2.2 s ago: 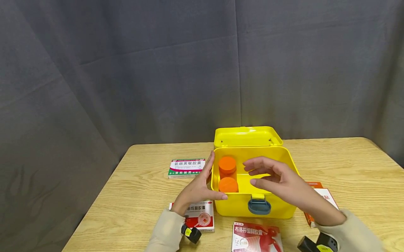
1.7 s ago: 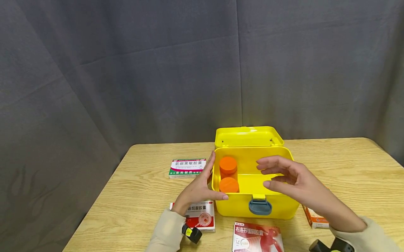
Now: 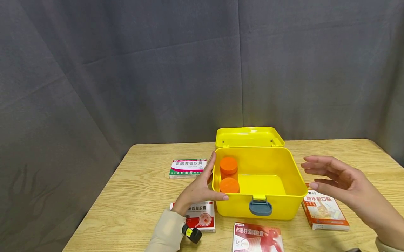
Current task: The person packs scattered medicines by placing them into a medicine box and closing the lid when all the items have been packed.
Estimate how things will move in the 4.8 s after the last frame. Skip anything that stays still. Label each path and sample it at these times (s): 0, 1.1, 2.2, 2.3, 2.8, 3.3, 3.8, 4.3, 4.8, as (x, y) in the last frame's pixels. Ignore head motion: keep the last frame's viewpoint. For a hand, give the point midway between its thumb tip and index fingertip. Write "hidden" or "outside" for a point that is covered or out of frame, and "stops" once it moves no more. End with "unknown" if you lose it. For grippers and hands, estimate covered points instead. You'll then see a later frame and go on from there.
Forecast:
right hand: (304, 170) (318, 168) (320, 180) (320, 180) (321, 190) (322, 196) (320, 201) stops

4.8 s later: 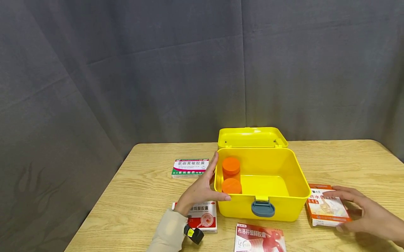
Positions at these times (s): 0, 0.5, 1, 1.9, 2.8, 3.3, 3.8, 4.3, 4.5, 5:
orange and white bandage box: (328, 205) (328, 201) (329, 194) (334, 186) (339, 183) (341, 180) (341, 177) (338, 175) (337, 174) (330, 172)
right hand: (323, 205) (324, 200) (327, 197) (334, 191) (337, 189) (340, 186) (340, 184) (339, 183) (337, 182) (331, 180)

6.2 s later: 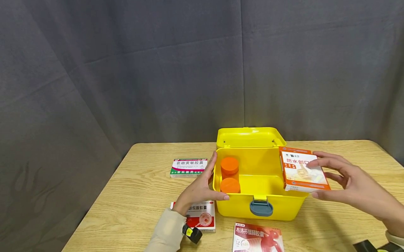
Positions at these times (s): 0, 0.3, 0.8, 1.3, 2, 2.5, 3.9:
orange and white bandage box: (304, 169) (297, 169) (284, 169) (277, 168) (270, 171) (264, 176) (263, 189)
right hand: (306, 177) (299, 175) (285, 176) (280, 173) (272, 175) (267, 179) (258, 183)

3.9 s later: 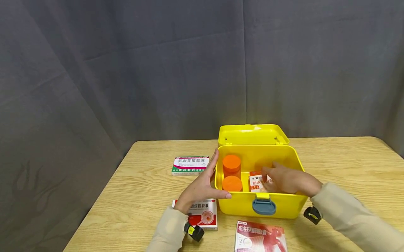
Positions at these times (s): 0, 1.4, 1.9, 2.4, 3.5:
right hand: (261, 182) (263, 182) (262, 179) (258, 171) (259, 166)

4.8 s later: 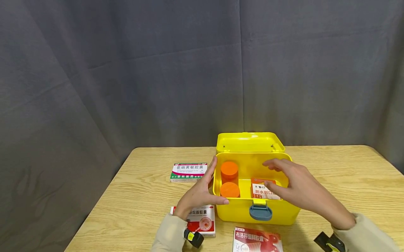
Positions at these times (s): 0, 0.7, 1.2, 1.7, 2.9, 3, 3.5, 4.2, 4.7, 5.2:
right hand: (261, 172) (268, 180) (273, 193) (279, 206) (272, 233) (271, 233) (268, 239) (264, 239) stops

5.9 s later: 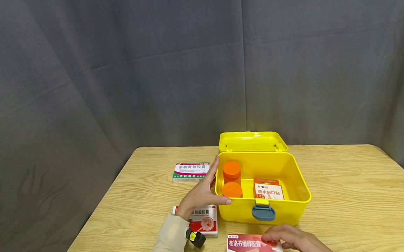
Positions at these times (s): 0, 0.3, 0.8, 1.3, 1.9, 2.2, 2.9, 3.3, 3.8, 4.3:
red and white ibuprofen box: (255, 249) (256, 250) (262, 245) (262, 233) (270, 216) (271, 211) (268, 195) (269, 189) (272, 179) (272, 179)
right hand: (266, 238) (268, 239) (276, 234) (280, 227) (284, 214) (283, 209) (281, 197) (283, 191) (283, 182) (284, 179)

